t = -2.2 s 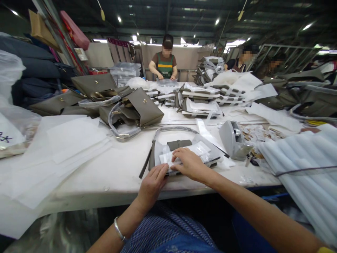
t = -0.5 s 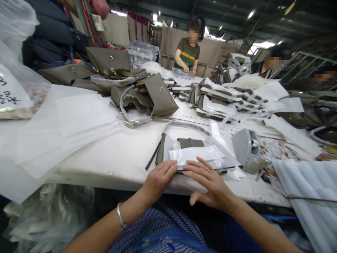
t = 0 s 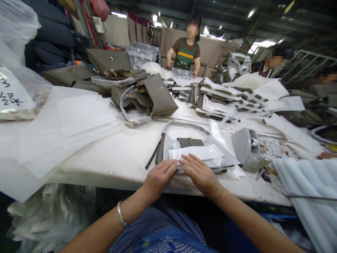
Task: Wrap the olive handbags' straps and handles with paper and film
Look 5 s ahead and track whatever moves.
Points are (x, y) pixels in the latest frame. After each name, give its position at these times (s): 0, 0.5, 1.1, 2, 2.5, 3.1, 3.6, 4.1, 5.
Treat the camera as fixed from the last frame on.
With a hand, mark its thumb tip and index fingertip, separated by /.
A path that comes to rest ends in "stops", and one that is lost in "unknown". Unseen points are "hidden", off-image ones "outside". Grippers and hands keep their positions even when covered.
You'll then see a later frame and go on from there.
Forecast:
left hand: (174, 172)/(179, 166) (174, 172)/(178, 164) (173, 173)/(180, 166) (171, 175)/(184, 171) (178, 177)/(185, 166) (178, 175)/(183, 164) (178, 176)/(184, 164) (177, 175)/(182, 163) (176, 183)/(180, 166)
right hand: (186, 172)/(180, 173) (182, 162)/(183, 164) (180, 157)/(178, 153) (300, 182)/(292, 175) (257, 140)/(257, 141) (279, 145)/(275, 148) (277, 181)/(269, 183) (282, 204)/(272, 197) (183, 175)/(189, 176)

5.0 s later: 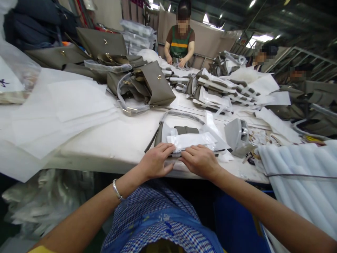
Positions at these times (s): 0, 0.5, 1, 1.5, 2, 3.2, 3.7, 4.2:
olive handbag wrapped in white paper and film: (189, 138) (189, 138) (189, 138) (189, 138) (189, 138) (189, 138) (189, 138) (193, 133)
left hand: (174, 163)/(178, 149) (176, 157)/(176, 150) (173, 156)/(175, 150) (174, 156)/(176, 149) (174, 156)/(176, 148) (175, 153)/(180, 141) (173, 148)/(183, 138) (178, 148)/(180, 138)

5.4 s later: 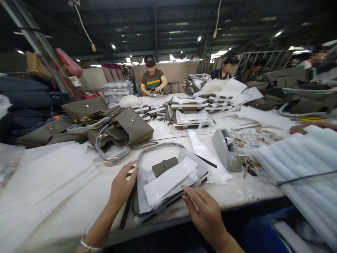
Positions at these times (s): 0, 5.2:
right hand: (186, 198)/(182, 186) (214, 115)/(205, 124)

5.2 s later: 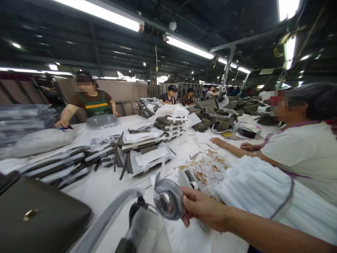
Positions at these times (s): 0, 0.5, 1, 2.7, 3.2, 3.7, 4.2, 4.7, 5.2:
coiled strap in clear film: (170, 199) outside outside hidden hidden hidden hidden hidden hidden
brown and white paper band: hidden hidden hidden hidden hidden (197, 173) outside (180, 227) outside
right hand: (183, 201)/(174, 207) outside outside (191, 155)/(194, 154) (187, 152)/(189, 152) (188, 156)/(183, 156) outside (178, 233)/(178, 230) outside/(166, 252)

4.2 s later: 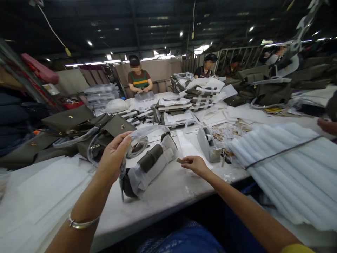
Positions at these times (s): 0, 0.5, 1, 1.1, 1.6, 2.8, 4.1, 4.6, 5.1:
olive handbag wrapped in white paper and film: (150, 166) (149, 169) (147, 169) (144, 172) (142, 179) (138, 182) (143, 182) (144, 181) (152, 178)
brown and white paper band: (181, 162) (190, 150) (181, 140) (166, 146) (151, 163) (144, 162) (145, 153) stops
brown paper strip: hidden (198, 164) (195, 158) stops
left hand: (132, 136)/(133, 133) (133, 137)/(134, 133) (132, 136)/(135, 134) (133, 136)/(136, 134) (137, 142)/(141, 138) (139, 151)/(144, 145) (143, 154)/(143, 149) (141, 155)/(145, 153) (140, 165)/(145, 144)
right hand: (181, 166)/(180, 161) (189, 151)/(189, 151) (181, 144)/(179, 142) (167, 153)/(166, 147) (146, 164)/(148, 167) (142, 157)/(141, 157) (147, 156)/(145, 154) (149, 154)/(146, 149) (150, 152)/(150, 157)

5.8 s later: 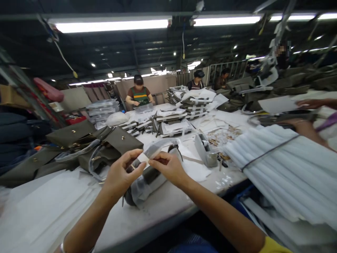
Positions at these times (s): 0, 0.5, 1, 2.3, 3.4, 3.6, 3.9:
olive handbag wrapped in white paper and film: (152, 179) (152, 174) (152, 173) (147, 183) (154, 180) (155, 173) (153, 167)
brown and white paper band: (144, 159) (139, 156) (140, 157) (147, 162) (149, 165) (143, 160) (140, 154)
left hand: (147, 162)/(143, 152) (142, 159)/(136, 149) (142, 160)/(136, 151) (145, 168)/(144, 156) (148, 172)/(145, 160) (143, 166)/(139, 155) (135, 162)/(133, 152)
right hand: (154, 160)/(153, 160) (210, 146)/(210, 152) unknown

